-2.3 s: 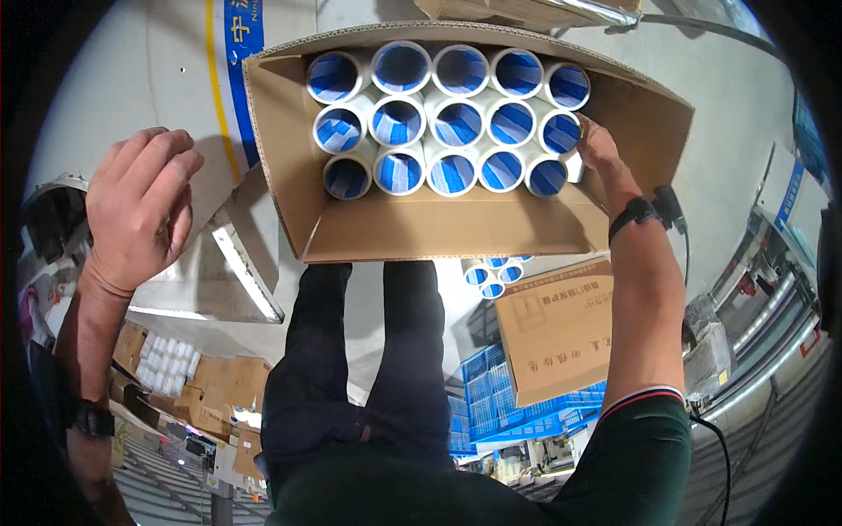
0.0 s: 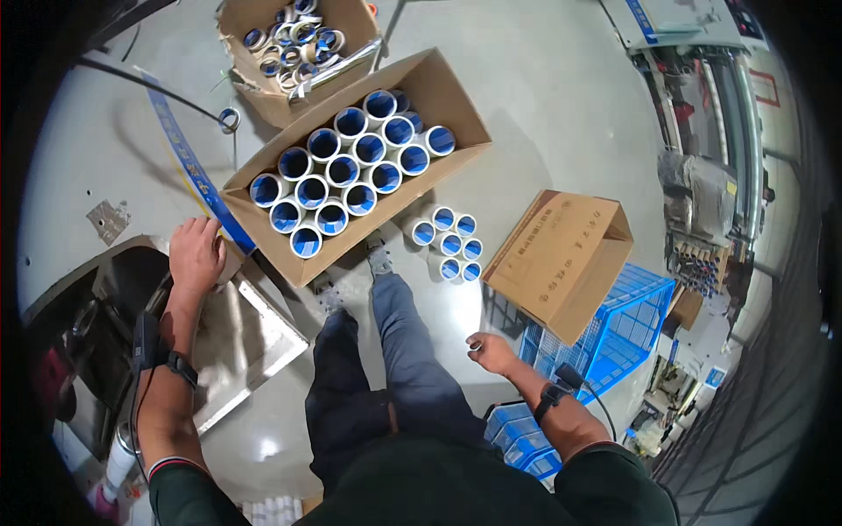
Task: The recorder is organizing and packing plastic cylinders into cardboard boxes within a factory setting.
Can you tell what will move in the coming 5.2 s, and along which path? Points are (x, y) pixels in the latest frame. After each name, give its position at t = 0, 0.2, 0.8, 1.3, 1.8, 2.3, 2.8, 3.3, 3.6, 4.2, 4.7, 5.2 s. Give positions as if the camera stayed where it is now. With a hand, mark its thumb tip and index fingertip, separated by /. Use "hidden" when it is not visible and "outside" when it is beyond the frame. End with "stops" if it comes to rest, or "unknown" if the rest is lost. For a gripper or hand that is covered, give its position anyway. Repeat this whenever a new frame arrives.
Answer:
left hand: (218, 242)/(217, 226) (217, 240)/(216, 226) (217, 239)/(217, 227) (264, 277)/(257, 254) (261, 403)/(259, 397) (286, 410)/(283, 402) (290, 420)/(286, 412) (236, 479)/(232, 473) (274, 483)/(271, 482) outside/(196, 520) unknown
right hand: (469, 354)/(468, 342) (466, 354)/(466, 343) (447, 356)/(446, 345) (462, 372)/(462, 363) (455, 377)/(455, 364) (475, 347)/(471, 337) (444, 326)/(439, 318) unknown

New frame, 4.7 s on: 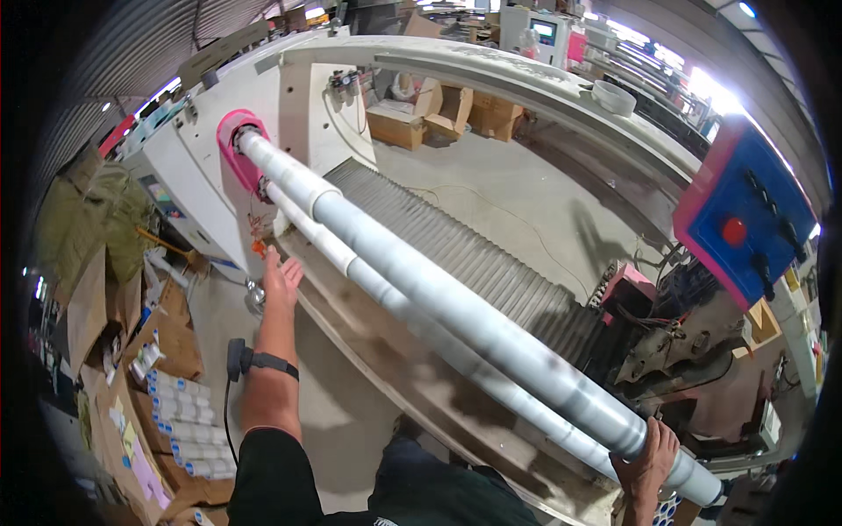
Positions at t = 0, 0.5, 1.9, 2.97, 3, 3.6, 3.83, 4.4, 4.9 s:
white film roll with blue core: (307, 191) (307, 191) (614, 411) (696, 512) (691, 516) outside outside (677, 517) (680, 512)
white film roll with blue core: (279, 168) (287, 169) (683, 494) (717, 519) (712, 520) outside (703, 520) (698, 501) (693, 500)
left hand: (270, 247)/(278, 256) (279, 169)/(291, 174) unknown
right hand: (623, 455)/(656, 418) (624, 452)/(655, 417) (659, 455)/(672, 444) outside/(714, 520) outside/(707, 524) outside outside (682, 518)/(679, 521) (685, 514)/(686, 513)

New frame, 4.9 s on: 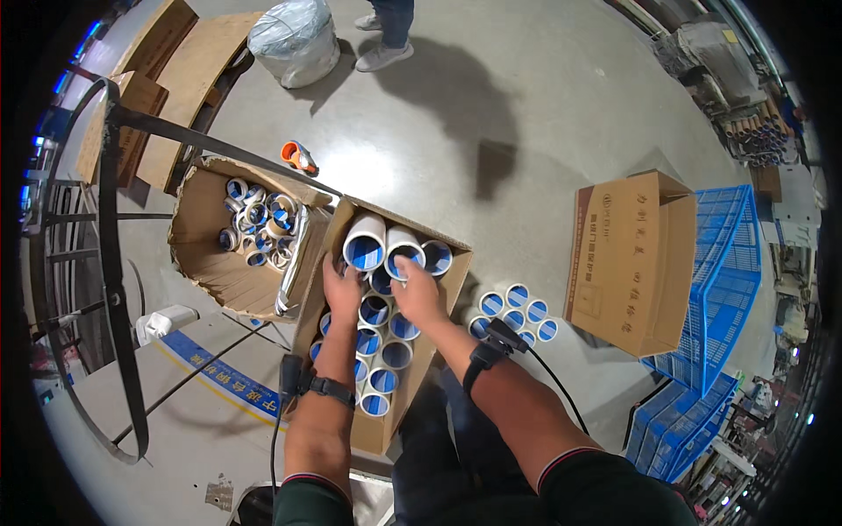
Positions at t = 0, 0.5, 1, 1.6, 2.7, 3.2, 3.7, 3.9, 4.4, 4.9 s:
left hand: (350, 267)/(331, 251) (384, 369)/(363, 348) (385, 280)/(368, 256) (375, 260)/(374, 247) (375, 470)/(364, 451) (418, 515)/(407, 501) outside/(401, 513) outside/(400, 517) outside outside
right hand: (396, 281)/(400, 262) (462, 402)/(458, 387) (475, 448)/(473, 437) (476, 443)/(472, 435) (553, 460)/(554, 451) (581, 439)/(581, 429) (580, 467)/(581, 462) (583, 485)/(583, 479) (614, 448)/(614, 445) (617, 447)/(618, 445)

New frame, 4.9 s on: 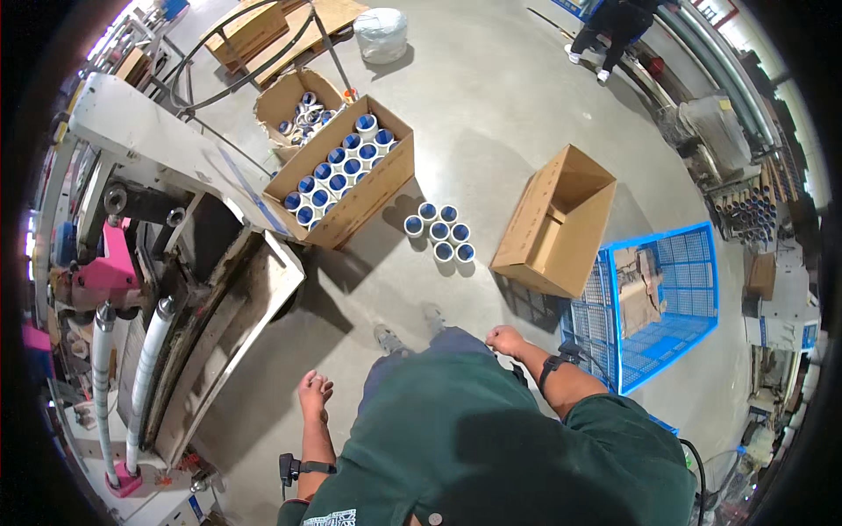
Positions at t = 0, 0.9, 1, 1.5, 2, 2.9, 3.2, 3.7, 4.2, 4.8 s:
left hand: (321, 379)/(317, 373) (339, 401)/(335, 395) (342, 404)/(337, 398) (352, 418)/(347, 413) (358, 425)/(353, 420) (287, 461)/(286, 457) (278, 473)/(280, 471) (322, 490)/(323, 488) (233, 515)/(234, 510) (138, 495)/(143, 488)
right hand: (487, 342)/(490, 344) (462, 286)/(466, 262) (463, 283)/(468, 259) (465, 288)/(469, 264) (459, 275)/(465, 252) (362, 348)/(361, 341) (227, 356)/(223, 347) (104, 406)/(93, 409) (109, 417)/(94, 410) (111, 425)/(95, 418)

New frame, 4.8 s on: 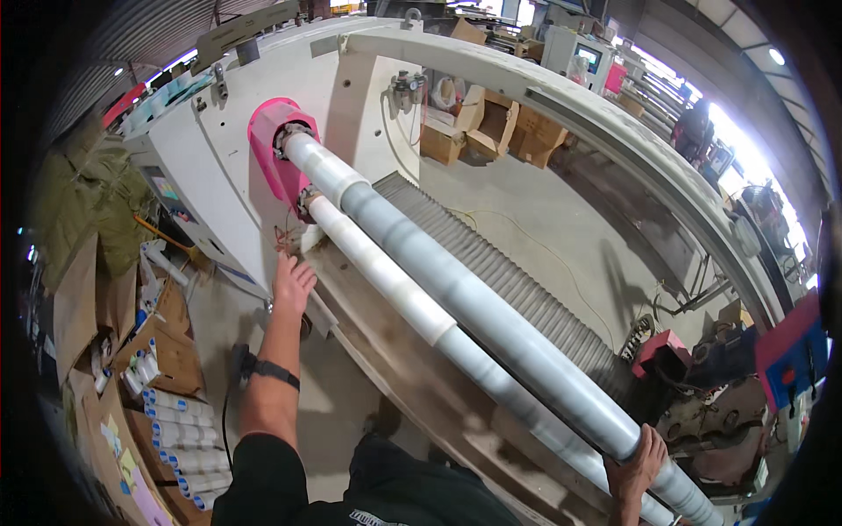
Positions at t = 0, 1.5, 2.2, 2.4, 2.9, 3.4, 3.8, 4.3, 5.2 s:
white film roll with blue core: (338, 181) (622, 434) (592, 385) (614, 413) (674, 467) (685, 475) (694, 495) hidden hidden
white film roll with blue core: (309, 155) (540, 354) hidden hidden hidden hidden hidden outside hidden
narrow white roll offcut ring: (295, 143) (439, 256) hidden hidden hidden hidden hidden hidden hidden
left hand: (281, 254)/(296, 259) (423, 248)/(442, 250) (551, 353)/(556, 342) (600, 381)/(603, 369) (643, 436)/(649, 419) (696, 490)/(695, 471) (709, 505)/(706, 491) unknown
right hand: (616, 456)/(650, 424) (633, 459)/(658, 437) (644, 450)/(653, 447) (649, 473)/(664, 463) (690, 498)/(704, 490) (694, 504)/(706, 491) outside/(721, 505) unknown

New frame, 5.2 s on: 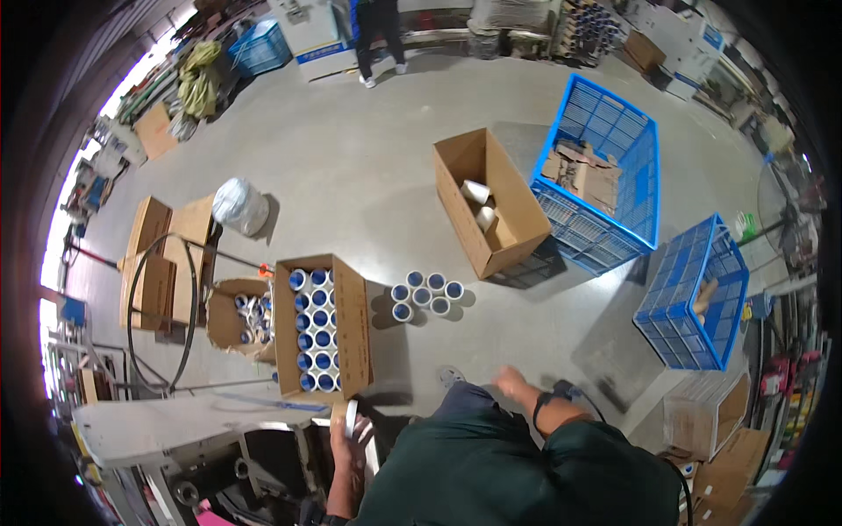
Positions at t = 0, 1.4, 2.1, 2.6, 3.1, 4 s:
left hand: (338, 421)/(348, 412) (436, 508)/(436, 510) outside outside outside outside
right hand: (493, 385)/(497, 378) (433, 361)/(432, 353) outside outside unknown

